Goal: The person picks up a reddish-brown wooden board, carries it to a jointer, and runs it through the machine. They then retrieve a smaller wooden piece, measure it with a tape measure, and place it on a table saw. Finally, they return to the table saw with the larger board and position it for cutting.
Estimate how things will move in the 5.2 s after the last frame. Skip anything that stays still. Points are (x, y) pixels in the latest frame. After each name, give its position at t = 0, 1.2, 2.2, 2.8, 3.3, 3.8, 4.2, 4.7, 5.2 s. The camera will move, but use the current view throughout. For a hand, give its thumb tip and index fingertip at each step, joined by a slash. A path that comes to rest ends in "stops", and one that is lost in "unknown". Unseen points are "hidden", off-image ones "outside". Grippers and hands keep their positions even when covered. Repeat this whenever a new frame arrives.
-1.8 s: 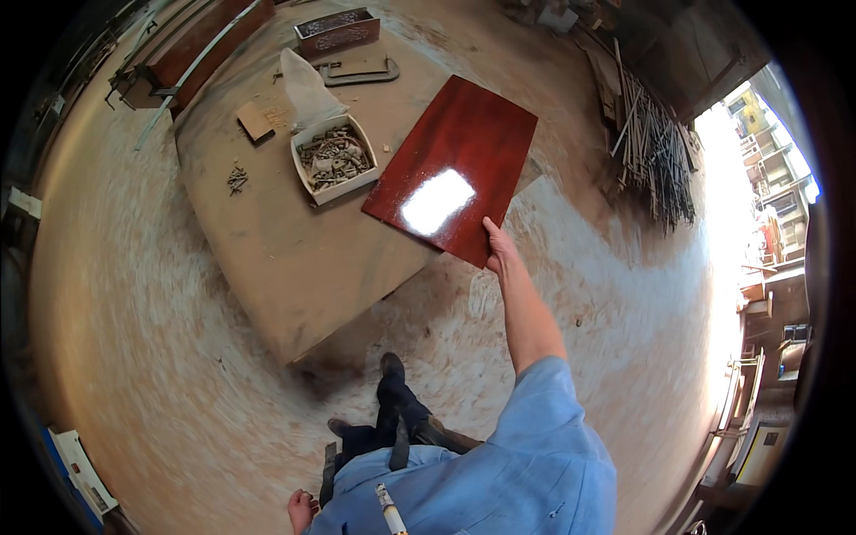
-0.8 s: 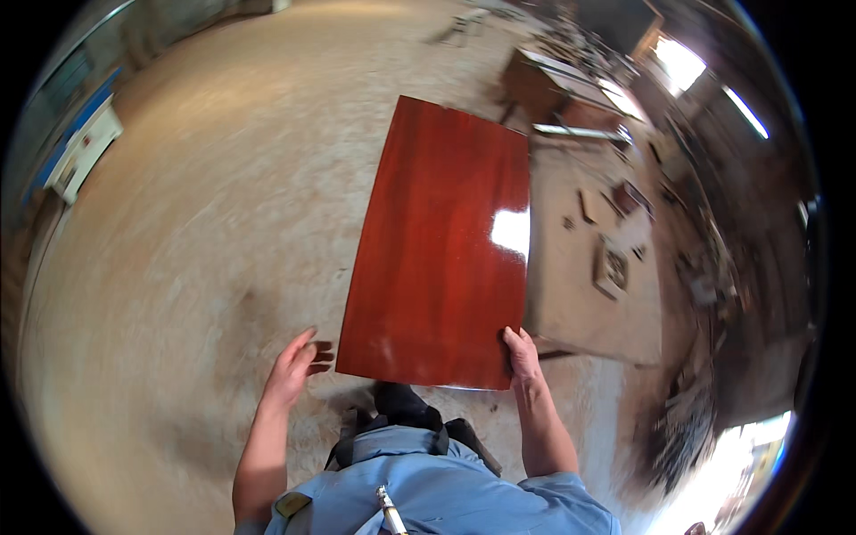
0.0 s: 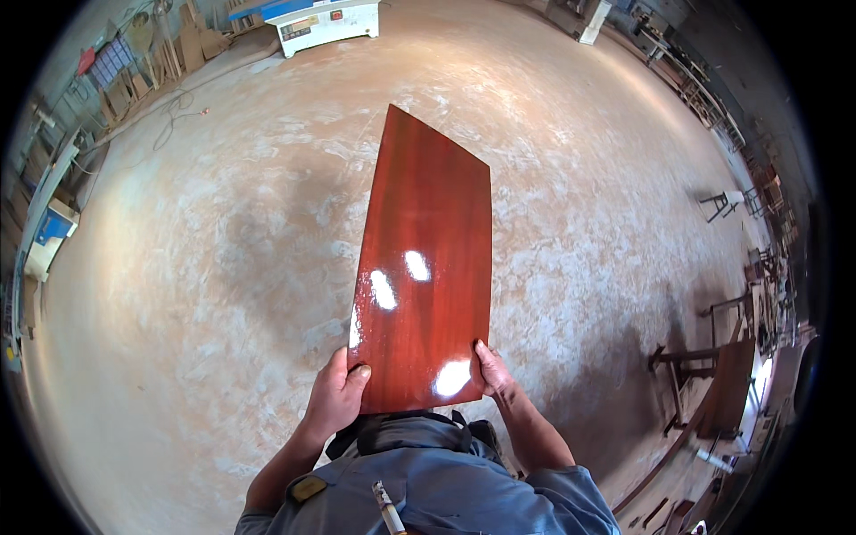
reddish-brown wooden board: (424, 265) (406, 34) outside outside outside outside outside outside outside
left hand: (364, 366)/(366, 348) (371, 50)/(373, 48) (374, 9)/(373, 14) outside outside outside outside outside (336, 23)/(340, 24)
right hand: (475, 340)/(460, 340) (443, 67)/(439, 76) outside outside outside outside outside outside outside

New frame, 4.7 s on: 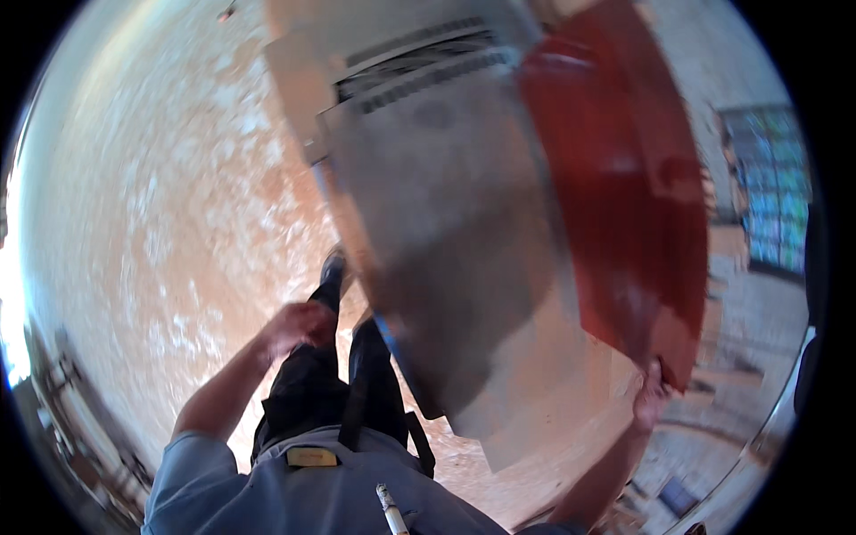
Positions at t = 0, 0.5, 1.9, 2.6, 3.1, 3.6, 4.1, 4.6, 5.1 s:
reddish-brown wooden board: (622, 201) (690, 204) (608, 193) (611, 183) (600, 154) (596, 113) (579, 61) (557, 14) outside
left hand: (329, 311)/(336, 318) (344, 201)/(352, 212) (562, 256)/(562, 241) (629, 237)/(580, 197) (624, 202)/(573, 169) (614, 140)/(564, 122) (586, 71)/(557, 71) outside/(525, 19) outside
right hand: (656, 364)/(665, 354) (680, 382)/(685, 366) (637, 346)/(645, 340) (632, 346)/(646, 335) (634, 323)/(647, 312) (639, 275)/(643, 269) (635, 205)/(636, 200) (611, 113)/(618, 104) (559, 8)/(565, 13)

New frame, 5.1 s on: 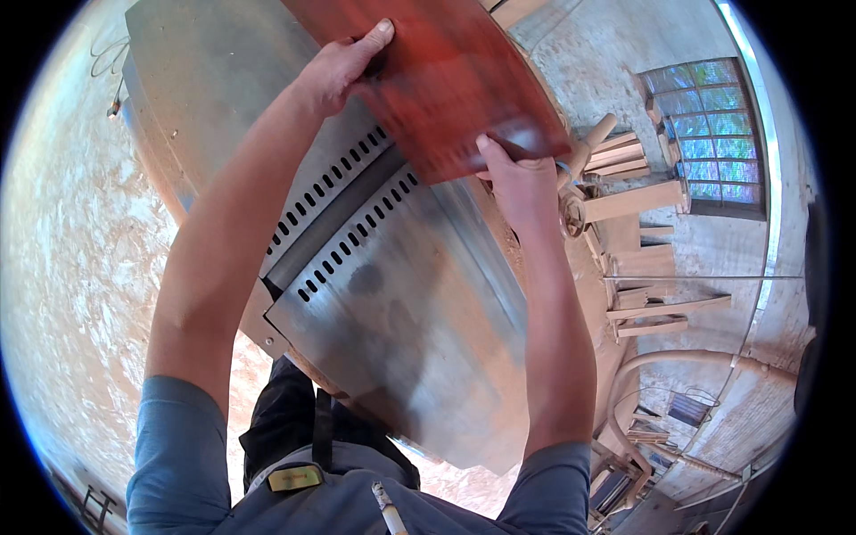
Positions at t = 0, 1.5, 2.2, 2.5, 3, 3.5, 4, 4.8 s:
reddish-brown wooden board: (428, 60) (495, 367) (544, 295) (541, 280) (529, 261) (514, 220) (490, 154) (412, 38)
left hand: (392, 24)/(386, 43) (503, 390)/(504, 373) (557, 328)/(515, 276) (553, 319)/(504, 272) (544, 293)/(499, 249) (527, 231)/(494, 189) (471, 133)/(438, 107) outside/(357, 0)
right hand: (483, 139)/(488, 130) (528, 424)/(544, 412) (573, 385)/(579, 374) (573, 380)/(582, 367) (570, 367)/(579, 351) (562, 328)/(568, 312) (541, 269)/(548, 249) (457, 103)/(465, 88)

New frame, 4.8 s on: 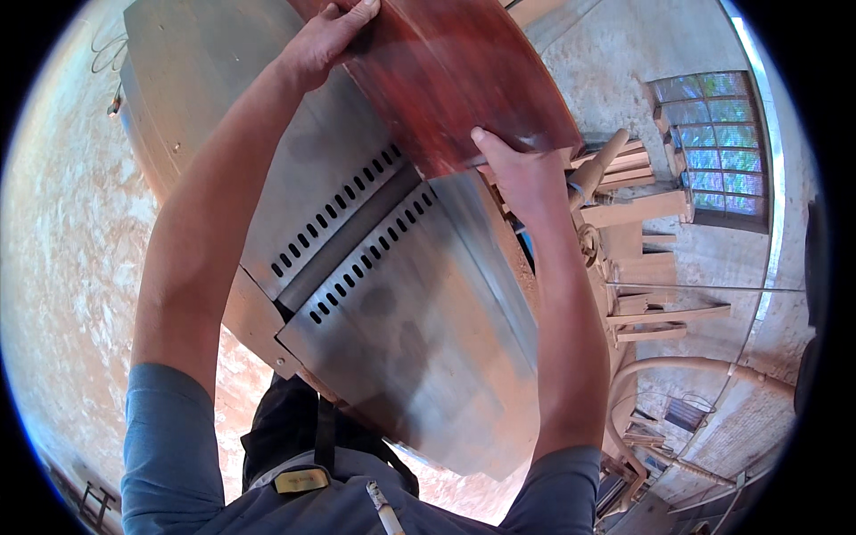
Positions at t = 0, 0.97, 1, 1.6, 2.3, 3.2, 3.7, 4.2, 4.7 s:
reddish-brown wooden board: (435, 53) (53, 378) (47, 397) (142, 417) (120, 419) hidden hidden hidden hidden
left hand: outside/(373, 6) (67, 449)/(60, 428) (69, 458)/(61, 439) (148, 455)/(149, 455) (153, 472)/(150, 470) unknown
right hand: (482, 131)/(489, 112) (202, 418)/(203, 423) (211, 420)/(215, 427) (320, 312)/(316, 311) (297, 329)/(310, 329) (55, 279)/(58, 278) unknown

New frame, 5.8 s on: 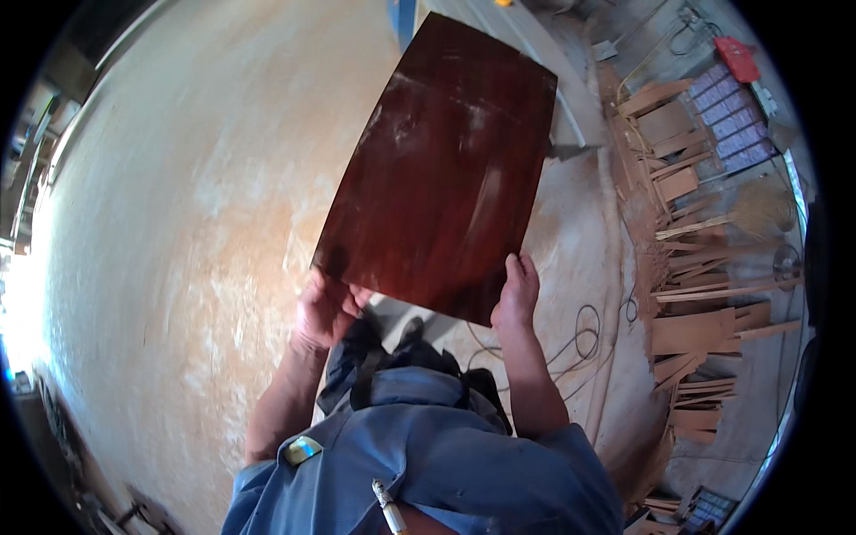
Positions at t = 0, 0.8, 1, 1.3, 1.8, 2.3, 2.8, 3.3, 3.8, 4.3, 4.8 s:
reddish-brown wooden board: (441, 167) (495, 109) (503, 83) (501, 72) (515, 65) stops
left hand: (314, 268)/(348, 246) (414, 127)/(421, 124) (424, 90)/(430, 86) (428, 73)/(433, 70) (399, 96)/(409, 104) (183, 287)/(188, 289) (264, 240)/(269, 246) (210, 122)/(210, 129) (251, 102)/(248, 107) outside outside
right hand: (512, 252)/(506, 241) (497, 166)/(502, 160) (499, 131)/(505, 125) (496, 107)/(500, 103) (444, 115)/(441, 113) (294, 88)/(288, 91) (272, 77)/(270, 76) (324, 27)/(325, 32) outside outside outside

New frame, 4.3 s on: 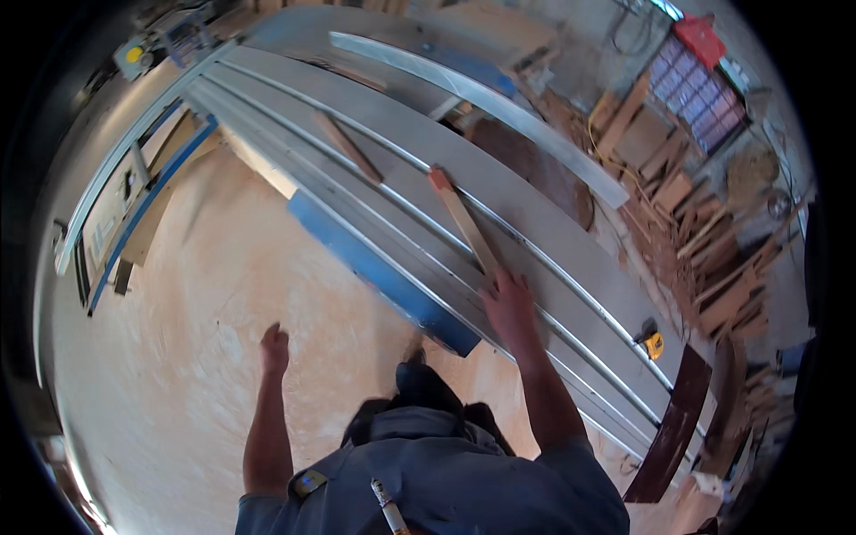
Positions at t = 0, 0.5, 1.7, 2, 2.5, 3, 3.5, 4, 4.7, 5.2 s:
aluminium rip fence with blue base: (488, 98) (488, 98) (488, 98) (465, 91) (449, 95) (462, 90) (461, 71) (508, 28) (544, 64) (563, 60)
wooden stick with red tip: (467, 226) (472, 221) (513, 262) (513, 262) (513, 262) (513, 262) (513, 262) (513, 262) (498, 259) (485, 333)
left hand: (284, 333)/(277, 323) (330, 153)/(339, 143) (411, 90)/(422, 75) (416, 73)/(426, 57) (421, 80)/(422, 67) (404, 62)/(405, 54) (425, 44)/(428, 38) (509, 66)/(509, 67) (528, 102)/(534, 105) (391, 174)/(413, 167)
right hand: (484, 290)/(494, 272) (496, 266)/(502, 250) (595, 211)/(590, 221) (522, 102)/(538, 110) (497, 79)/(508, 104) (493, 77)/(510, 93) (503, 90)/(506, 115) (535, 126)/(541, 137) (497, 308)/(519, 307) (441, 347)/(434, 332)

